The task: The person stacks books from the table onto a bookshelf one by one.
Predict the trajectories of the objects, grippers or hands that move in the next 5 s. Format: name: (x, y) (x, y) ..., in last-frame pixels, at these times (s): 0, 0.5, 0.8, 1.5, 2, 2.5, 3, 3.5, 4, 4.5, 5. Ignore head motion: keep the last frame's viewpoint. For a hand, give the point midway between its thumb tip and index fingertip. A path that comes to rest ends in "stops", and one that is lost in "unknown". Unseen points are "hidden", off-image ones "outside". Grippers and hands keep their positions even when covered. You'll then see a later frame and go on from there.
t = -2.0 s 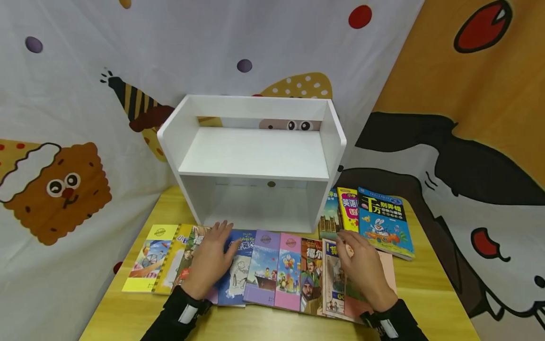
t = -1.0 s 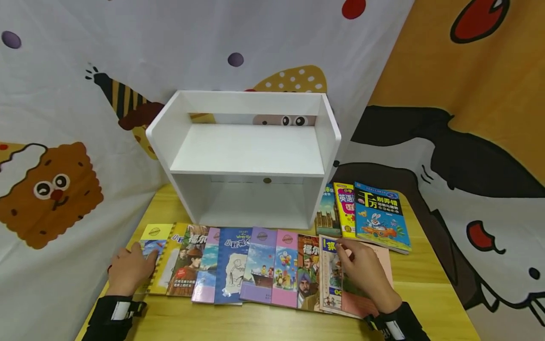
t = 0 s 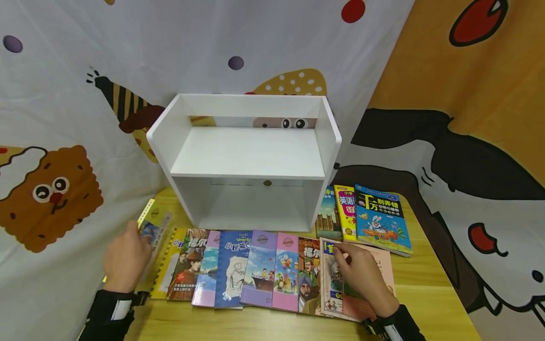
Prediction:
yellow and white illustrated book: (152, 235) (176, 233) (209, 227) (252, 242) (264, 240) (271, 239) (266, 224) (269, 222) (263, 219) (257, 195) (254, 180)
left hand: (144, 237) (161, 238) (194, 237) (253, 237) (241, 227) (245, 232) (236, 224) (235, 221) (233, 226) (224, 204) (223, 187)
right hand: (335, 251) (328, 250) (317, 248) (281, 244) (295, 241) (306, 225) (313, 238) (308, 240) (303, 233) (297, 203) (293, 185)

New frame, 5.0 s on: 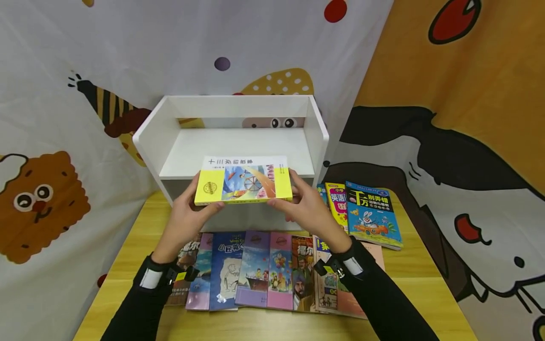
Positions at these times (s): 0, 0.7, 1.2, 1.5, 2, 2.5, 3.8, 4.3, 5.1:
yellow and white illustrated book: (244, 180) (242, 170) (241, 163) (240, 158) (239, 154) stops
left hand: (213, 188) (214, 185) (211, 178) (211, 173) (209, 167) (209, 171) (226, 255) stops

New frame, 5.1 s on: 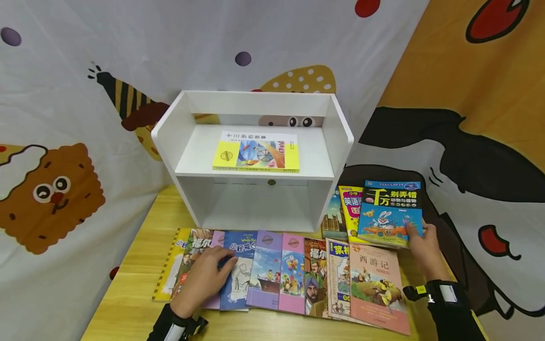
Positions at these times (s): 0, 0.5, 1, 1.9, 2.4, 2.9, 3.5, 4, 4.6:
blue and black book with rabbit cover: (391, 212) (426, 201) (369, 215) (300, 239) (294, 222) (291, 219) (293, 227) (292, 228) (284, 230)
left hand: (238, 259) (242, 256) (245, 249) (268, 232) (248, 219) (243, 212) (249, 230) (248, 237) (242, 240)
right hand: (420, 225) (439, 232) (395, 233) (335, 246) (345, 231) (340, 236) (350, 225) (343, 229) (325, 245)

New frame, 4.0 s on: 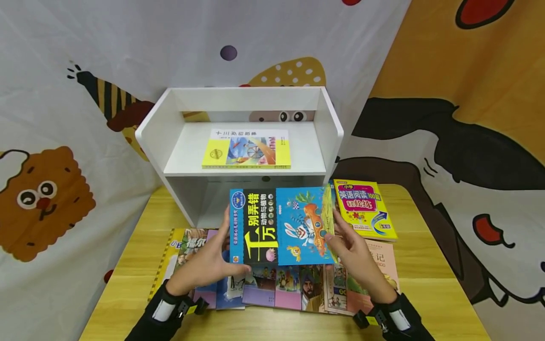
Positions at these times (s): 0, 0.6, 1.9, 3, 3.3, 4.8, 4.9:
blue and black book with rabbit cover: (282, 226) (274, 230) (254, 227) (250, 212) (250, 209) (256, 200) (256, 200)
left hand: (240, 236) (235, 240) (232, 236) (230, 221) (229, 219) (236, 225) (235, 232)
right hand: (337, 224) (319, 242) (286, 239) (284, 223) (283, 221) (287, 230) (288, 236)

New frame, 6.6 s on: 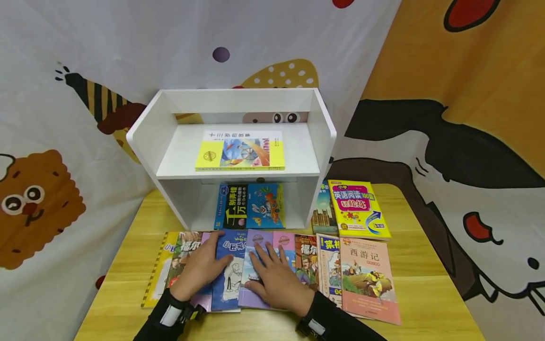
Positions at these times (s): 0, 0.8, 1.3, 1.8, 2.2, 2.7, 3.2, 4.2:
blue Diary of a Wimpy Kid book: (230, 270) (228, 263) (224, 259) (240, 244) (249, 241) (255, 250) (257, 241) (254, 227)
left hand: (229, 245) (232, 246) (226, 245) (230, 239) (223, 223) (231, 227) (228, 228) (225, 233)

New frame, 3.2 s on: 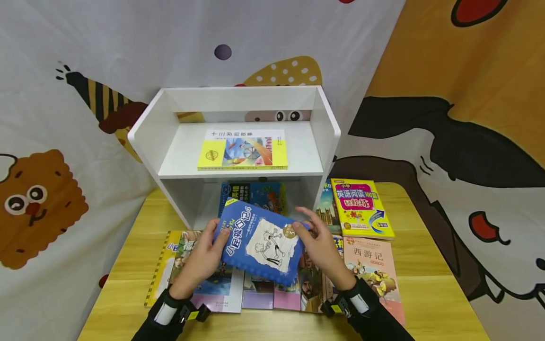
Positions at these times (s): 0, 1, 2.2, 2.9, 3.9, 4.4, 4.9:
blue Diary of a Wimpy Kid book: (260, 242) (257, 227) (245, 192) (241, 167) (243, 148) stops
left hand: (230, 228) (227, 233) (208, 206) (207, 186) (212, 169) (212, 166) (211, 165)
right hand: (299, 219) (300, 236) (288, 201) (282, 179) (281, 164) stops

